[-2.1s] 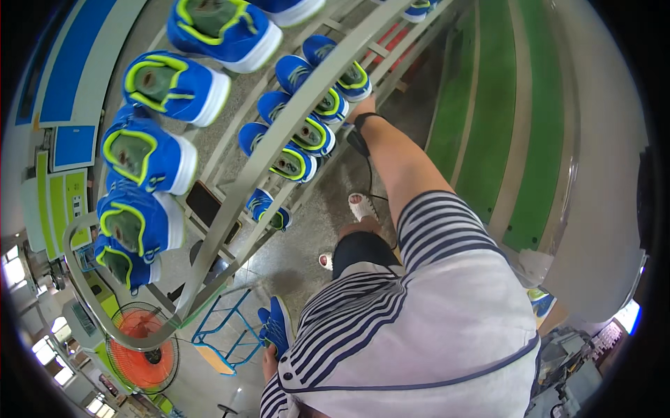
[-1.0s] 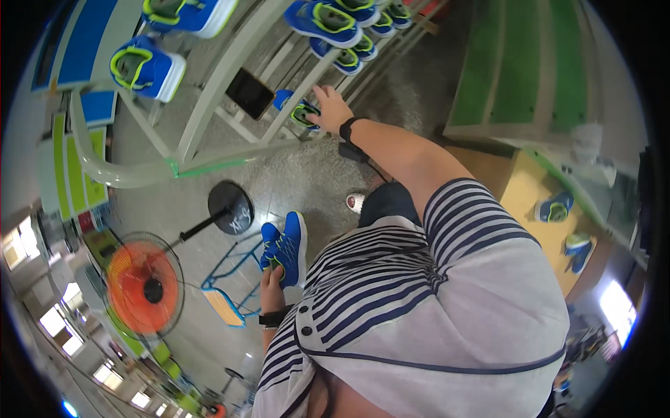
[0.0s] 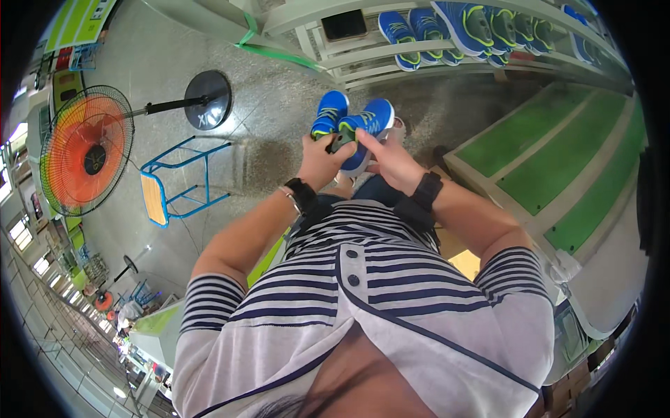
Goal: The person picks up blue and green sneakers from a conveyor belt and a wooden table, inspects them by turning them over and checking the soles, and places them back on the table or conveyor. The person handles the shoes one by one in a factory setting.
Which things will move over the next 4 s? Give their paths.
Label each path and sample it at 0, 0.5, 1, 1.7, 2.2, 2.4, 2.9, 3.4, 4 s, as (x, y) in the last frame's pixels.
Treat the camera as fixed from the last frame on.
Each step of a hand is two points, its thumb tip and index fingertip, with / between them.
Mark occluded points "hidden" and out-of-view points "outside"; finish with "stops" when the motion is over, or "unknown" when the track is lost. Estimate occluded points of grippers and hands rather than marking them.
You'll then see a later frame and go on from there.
blue and green sneaker: (365, 132) (378, 73) (379, 52) stops
blue and green sneaker: (329, 116) (344, 115) (355, 60) (342, 57) stops
blue and green sneaker: (498, 282) (498, 282) (498, 282) (498, 282) (498, 282) (498, 282) (498, 282) (498, 282) (472, 277)
blue and green sneaker: hidden hidden hidden (421, 297) (421, 297) (421, 297) (421, 297) (448, 315) (447, 312)
blue and green sneaker: hidden hidden hidden (427, 308) (427, 308) (427, 308) (427, 308) (457, 319) (455, 319)
left hand: (355, 150)/(340, 140) (352, 147)/(350, 130) (370, 86)/(363, 71) (303, 121)/(308, 111) (353, 119)/(355, 111) (399, 159)/(403, 152) (419, 246)/(414, 235) (458, 310)/(466, 300) (449, 279)/(472, 263)
right hand: (359, 132)/(377, 126) (367, 90)/(389, 66) (405, 100)/(404, 93) (428, 221)/(435, 210) (362, 321)/(368, 316) (361, 324)/(366, 320) (416, 323)/(424, 316) (445, 314)/(460, 312) (452, 323)/(460, 323)

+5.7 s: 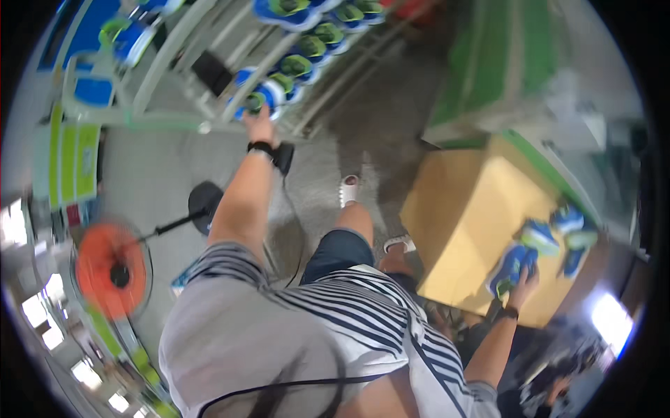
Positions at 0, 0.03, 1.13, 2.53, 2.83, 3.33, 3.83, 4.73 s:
blue and green sneaker: (534, 269) (534, 269) (534, 269) (534, 269) (534, 269) (534, 269) (520, 260) (521, 272)
blue and green sneaker: (538, 236) (538, 236) (542, 234) (522, 217) (536, 228) (628, 139) hidden hidden
blue and green sneaker: hidden hidden (538, 266) (527, 206) (593, 236) (633, 183) hidden hidden
left hand: (275, 118)/(262, 103) (279, 126)/(268, 112) (533, 202)/(519, 179) (492, 212)/(481, 166) (497, 227)/(514, 200) (605, 124)/(598, 83) (477, 242)/(488, 212) (507, 246)/(506, 216)
right hand: (527, 266)/(533, 262) (526, 264)/(532, 259) (532, 275)/(543, 259) (524, 209)/(536, 192) (593, 241)/(599, 231) (618, 201)/(634, 198) (519, 274)/(530, 261) (538, 268)/(556, 263)

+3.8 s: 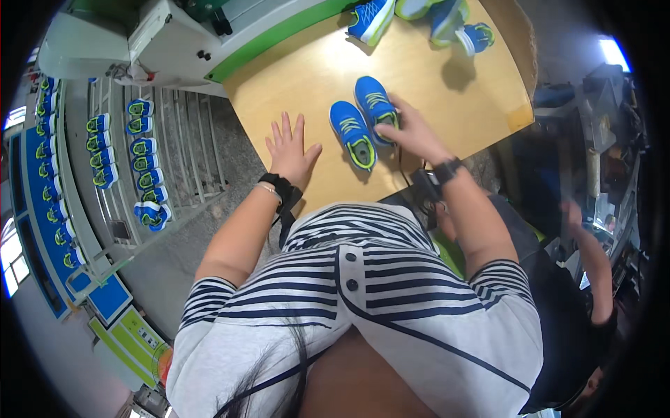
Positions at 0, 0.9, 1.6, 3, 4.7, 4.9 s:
blue and green sneaker: (377, 110) (379, 121) (379, 121) (379, 121) (379, 76) (382, 5)
blue and green sneaker: (371, 19) (371, 19) (316, 47) outside hidden hidden
blue and green sneaker: hidden (443, 67) (407, 113) outside hidden hidden
blue and green sneaker: hidden hidden hidden (330, 34) (318, 91) (305, 58)
left hand: (321, 147)/(300, 118) (338, 119)/(319, 100) (314, 75)/(317, 38) (308, 137)/(281, 106) (325, 116)/(302, 80) (317, 82)/(286, 47)
right hand: (383, 123)/(394, 96) (435, 86)/(454, 59) (401, 141)/(424, 112) (459, 91)/(459, 75) (382, 90)/(404, 57) (383, 30)/(410, 2)

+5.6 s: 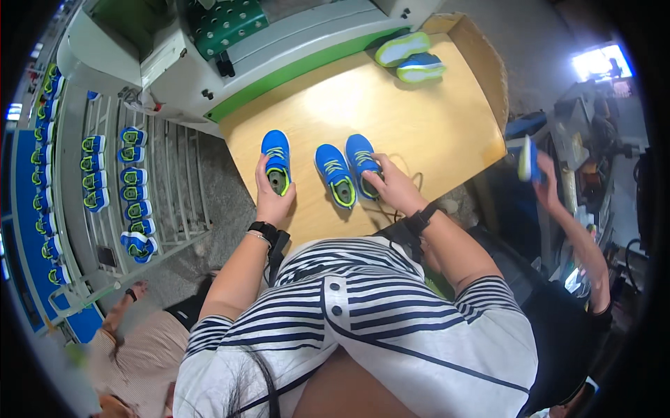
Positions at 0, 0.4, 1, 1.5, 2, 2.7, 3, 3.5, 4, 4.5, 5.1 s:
blue and green sneaker: (364, 165) (352, 182) stops
blue and green sneaker: (276, 162) (278, 160) (278, 161) (210, 184) (38, 259) (39, 221) (37, 240) stops
blue and green sneaker: hidden (451, 88) (414, 128) (411, 143) (413, 141) (413, 151) (394, 154) (374, 173) (354, 185) stops
left hand: (290, 184)/(267, 157) (293, 182)/(267, 155) (297, 186)/(266, 157) (221, 207)/(196, 175) (43, 249)/(39, 269) (40, 203)/(29, 235) (41, 223)/(35, 232) (216, 216)/(195, 190) (243, 171)/(246, 177) (249, 174)/(254, 180) (234, 187)/(238, 186)
right hand: (366, 175)/(375, 158) (395, 167)/(401, 159) (410, 134)/(418, 126) (411, 150)/(424, 136) (412, 152)/(426, 135) (410, 156)/(428, 140) (388, 164)/(412, 148) (364, 180)/(392, 165) (326, 222)/(348, 209) (301, 253)/(322, 228) (290, 256)/(309, 233)

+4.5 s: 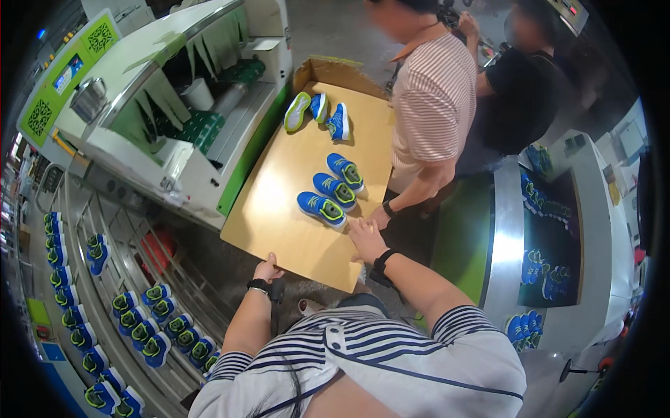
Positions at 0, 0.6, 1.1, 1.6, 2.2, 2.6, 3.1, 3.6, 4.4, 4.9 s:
blue and green sneaker: (321, 209) (321, 209) (321, 209) (321, 209) (321, 209) (321, 209) (321, 209) (321, 209) (317, 182) (319, 185)
blue and green sneaker: (345, 171) (345, 171) (345, 171) (345, 171) (345, 171) (345, 171) (345, 171) (345, 171) (337, 156) (340, 159)
blue and green sneaker: (338, 122) (338, 122) (338, 122) (338, 122) (338, 122) (338, 122) (338, 122) (338, 122) (338, 122) (299, 134)
left hand: (272, 252)/(278, 256) (269, 267)/(271, 268) (271, 271)/(265, 270) (269, 272)/(265, 273) (277, 257)/(277, 264) (281, 235)/(284, 242) (283, 292)/(288, 300) (263, 277)/(257, 278) (332, 188)/(304, 190) (298, 175)/(274, 163)
right hand: (354, 261)/(350, 232) (350, 272)/(346, 243) (350, 275)/(346, 247) (350, 275)/(346, 247) (350, 263)/(350, 230) (356, 242)/(352, 206) (355, 237)/(354, 206) (366, 221)/(360, 216) (346, 175)/(340, 154) (302, 137)/(304, 128)

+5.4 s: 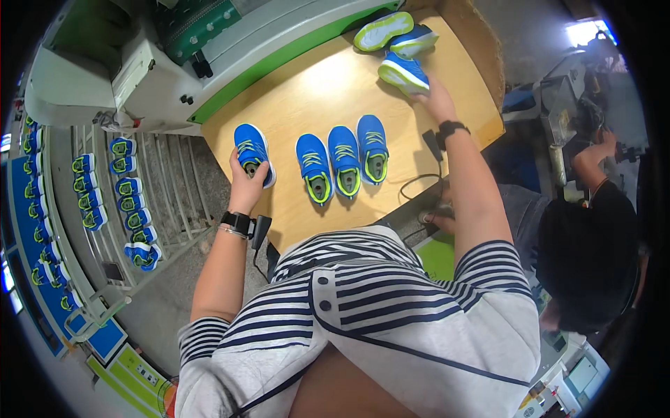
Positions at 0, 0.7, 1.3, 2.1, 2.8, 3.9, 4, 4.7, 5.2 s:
blue and green sneaker: (344, 161) (344, 161) (344, 161) (344, 161) (346, 166) outside outside hidden hidden
blue and green sneaker: (373, 148) (371, 145) (398, 114) hidden hidden outside outside hidden hidden
blue and green sneaker: (403, 73) (280, 141) (270, 119) (190, 0) (190, 0) (190, 0) hidden hidden hidden
blue and green sneaker: hidden hidden (375, 69) (390, 79) (260, 96) (192, 6) (192, 6) hidden hidden
blue and green sneaker: (383, 30) (383, 30) (383, 30) (383, 30) (383, 30) (379, 40) (354, 39) (315, 89) (260, 80)
blue and green sneaker: (414, 42) (414, 42) (414, 42) (414, 42) (414, 42) (414, 42) (398, 41) (367, 46) (367, 46)
left hand: (266, 163)/(236, 148) (300, 164)/(264, 136) (281, 137)/(239, 107) (257, 163)/(246, 144) (282, 125)/(238, 92) (227, 185)/(211, 163) (238, 190)/(225, 169) (321, 105)/(291, 74) (279, 98)/(243, 70)
right hand: (414, 97)/(422, 78) (358, 172)/(381, 131) (416, 118)/(420, 94) (385, 100)/(406, 69) (347, 192)/(353, 149) (383, 20)/(403, 20) (358, 41)/(375, 25) (322, 201)/(329, 156) (338, 184)/(338, 149)

